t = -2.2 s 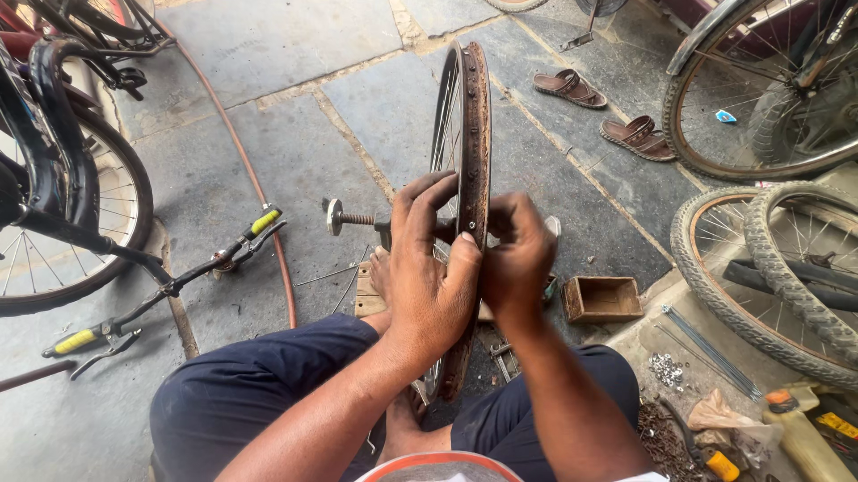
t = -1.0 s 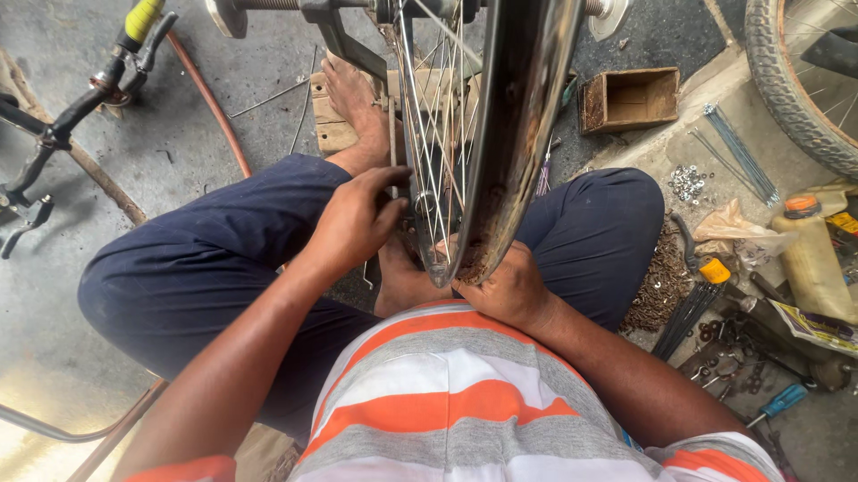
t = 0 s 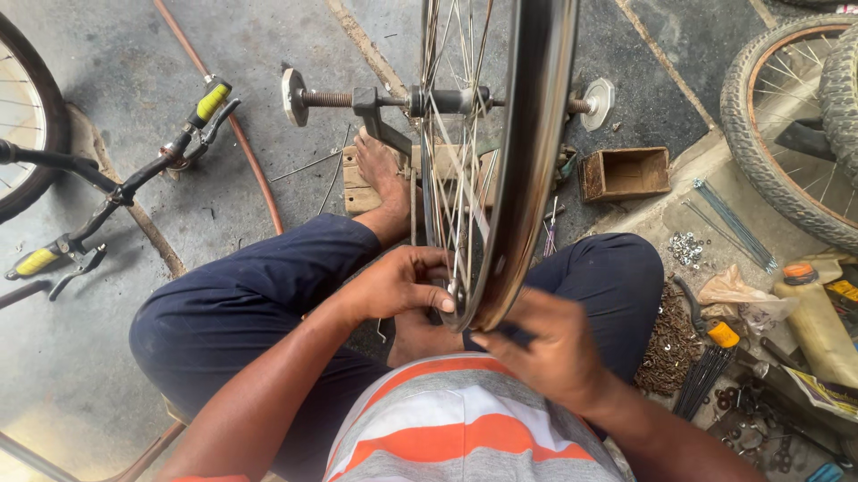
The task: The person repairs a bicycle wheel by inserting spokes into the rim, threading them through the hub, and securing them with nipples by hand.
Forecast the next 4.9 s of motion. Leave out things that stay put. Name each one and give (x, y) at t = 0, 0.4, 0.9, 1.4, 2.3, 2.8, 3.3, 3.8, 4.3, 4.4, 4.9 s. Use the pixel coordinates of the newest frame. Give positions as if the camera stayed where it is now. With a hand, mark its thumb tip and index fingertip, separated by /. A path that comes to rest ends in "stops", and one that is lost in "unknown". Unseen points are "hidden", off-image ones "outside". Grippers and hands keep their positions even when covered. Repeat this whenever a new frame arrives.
rusty spoked bicycle wheel without tire: (503, 154) (488, 176) (501, 185) (501, 187) (502, 188) (490, 179) (494, 127) (496, 90) (514, 83) (505, 87) (505, 95)
small round metal spoke key: (452, 289) (446, 272) (440, 255) (439, 254) hidden hidden (457, 296) hidden hidden hidden hidden
left hand: (455, 307)/(476, 271) (438, 258)/(435, 241) (450, 250)/(438, 232) (437, 246)/(428, 242) (426, 277)/(428, 251) (427, 279)/(430, 254) (469, 325)/(452, 299) (498, 235)/(457, 202) (505, 190)/(452, 89) (499, 182)/(444, 81) (502, 172)/(455, 61)
right hand: (478, 341)/(475, 315) (460, 312)/(465, 303) (455, 313)/(459, 291) (464, 265)/(458, 234) (451, 243)/(429, 233) (454, 246)/(431, 236) (483, 316)/(446, 290) (491, 230)/(464, 179) (470, 179)/(524, 161) (463, 154)/(530, 152) (488, 168)/(516, 149)

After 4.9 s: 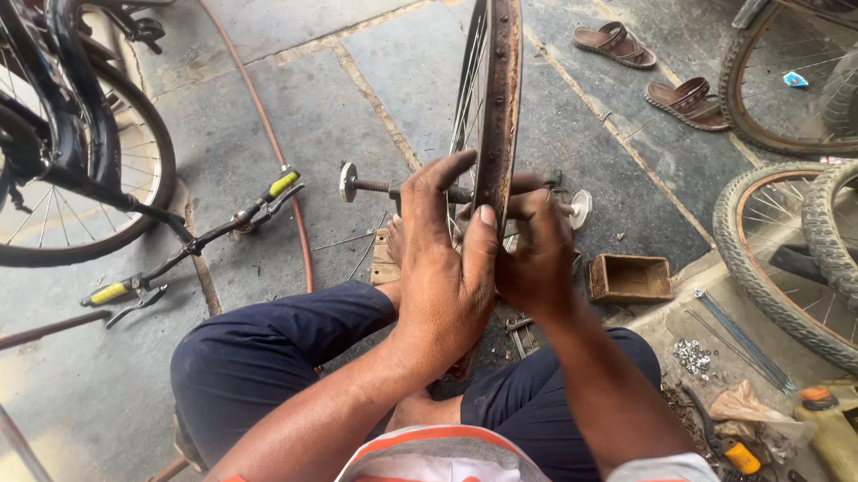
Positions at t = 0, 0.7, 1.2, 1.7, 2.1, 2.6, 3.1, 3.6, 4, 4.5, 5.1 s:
rusty spoked bicycle wheel without tire: (488, 174) (489, 168) (483, 173) (485, 166) (487, 168) (489, 171) (487, 181) (509, 238) (525, 269) (520, 265) (510, 245)
left hand: (481, 214)/(458, 152) (482, 214)/(465, 156) (479, 211)/(462, 153) (477, 217)/(459, 159) (479, 221)/(465, 164) (482, 224)/(467, 166) (470, 303)/(462, 258) (434, 335)/(438, 310) (418, 315)/(416, 304) (420, 288)/(412, 294) (452, 340)/(483, 325)
right hand: (478, 217)/(498, 208) (479, 223)/(490, 221) (493, 217)/(493, 201) (479, 219)/(486, 186) (480, 215)/(496, 185) (471, 207)/(510, 222) (469, 298)/(488, 276) (460, 351)/(462, 333) (460, 378)/(466, 342) (461, 375)/(467, 360) (472, 361)/(480, 340)

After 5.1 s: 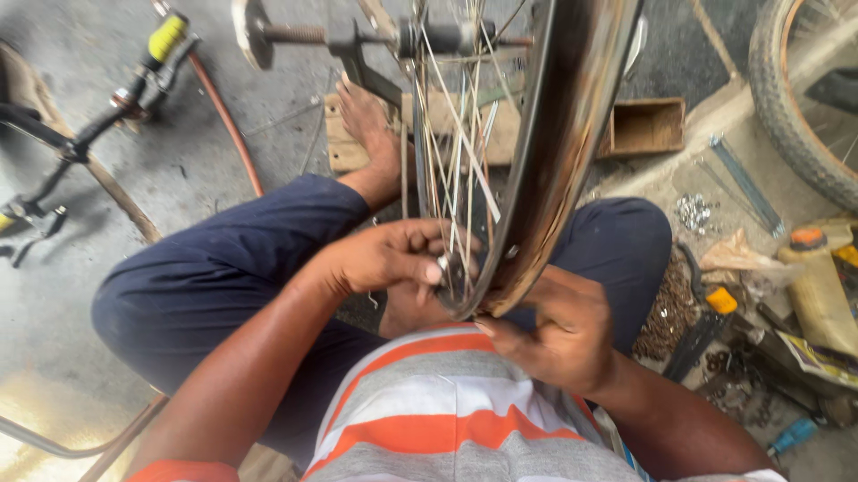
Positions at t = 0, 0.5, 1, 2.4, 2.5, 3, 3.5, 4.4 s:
rusty spoked bicycle wheel without tire: (516, 147) (513, 125) (491, 153) (510, 163) (508, 163) (505, 162) (507, 165) (516, 163)
small round metal spoke key: (442, 266) (446, 266) (434, 226) (438, 226) (437, 226) (435, 223) (426, 219) (437, 227)
left hand: (441, 276)/(476, 247) (445, 270)/(445, 243) (436, 229)/(428, 210) (430, 221)/(437, 205) (428, 221)/(435, 206) (426, 217)/(438, 197) (424, 218)/(424, 209) (441, 240)/(444, 219)
right hand: (479, 320)/(486, 291) (473, 330)/(474, 310) (456, 302)/(463, 291) (453, 303)/(463, 286) (454, 302)/(463, 288) (454, 300)/(462, 289) (455, 300)/(460, 277) (462, 305)/(468, 286)

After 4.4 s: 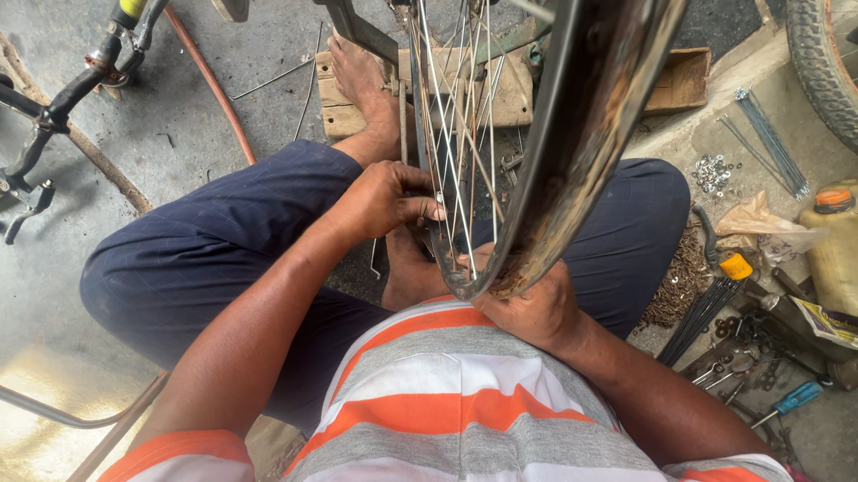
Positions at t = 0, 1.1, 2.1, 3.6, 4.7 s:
small round metal spoke key: (438, 204) (434, 199) (373, 206) (383, 199) (424, 205)
left hand: (443, 217)/(445, 194) (440, 206)/(428, 186) (386, 211)/(377, 187) (392, 210)/(383, 181) (422, 215)/(431, 190)
right hand: (465, 288)/(472, 268) (459, 297)/(473, 273) (455, 287)/(464, 249) (456, 284)/(460, 260) (459, 292)/(466, 268)

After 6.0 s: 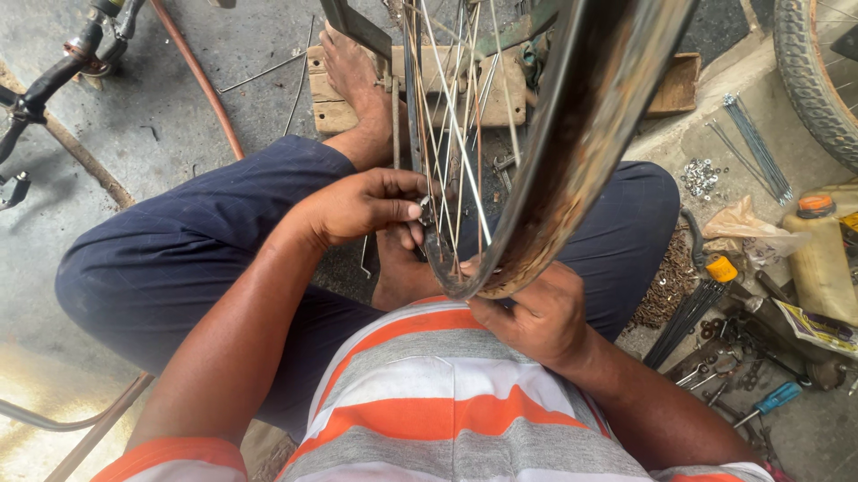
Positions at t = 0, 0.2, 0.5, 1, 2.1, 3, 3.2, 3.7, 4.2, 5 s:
small round metal spoke key: (425, 208) (429, 207) (430, 205) (433, 202) (425, 192) (371, 158) (375, 160) (377, 156) (382, 167) (421, 196)
left hand: (422, 213)/(448, 197) (432, 219)/(437, 211) (439, 195)/(413, 165) (432, 210)/(433, 184) (430, 208)/(438, 187) (385, 168)/(382, 149) (388, 172)/(386, 153) (388, 164)/(384, 146) (392, 180)/(388, 155) (423, 213)/(418, 184)
right hand: (463, 294)/(469, 273) (464, 298)/(472, 278) (462, 292)/(466, 273) (464, 296)/(469, 275) (462, 291)/(468, 271) (453, 289)/(464, 244) (454, 283)/(460, 244) (472, 321)/(492, 288) (467, 297)/(478, 278) (455, 287)/(463, 263)

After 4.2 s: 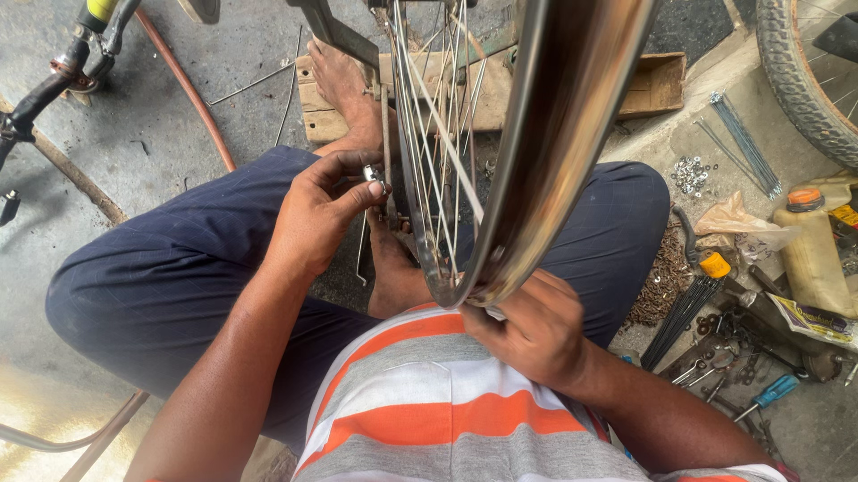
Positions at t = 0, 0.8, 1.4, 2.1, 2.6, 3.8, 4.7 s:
small round metal spoke key: (373, 175) (413, 202) (415, 201) (421, 203) (415, 206) (421, 214) (418, 203)
left hand: (382, 187)/(379, 163) (415, 219)/(409, 191) (432, 201)/(405, 190) (428, 210)/(414, 175) (416, 220)/(432, 198) (427, 234)/(436, 207) (422, 217)/(416, 189)
right hand: (458, 302)/(469, 283) (448, 292)/(454, 268) (446, 291)/(453, 271) (447, 290)/(454, 268) (452, 295)/(462, 276) (453, 298)/(460, 279) (446, 292)/(454, 270)

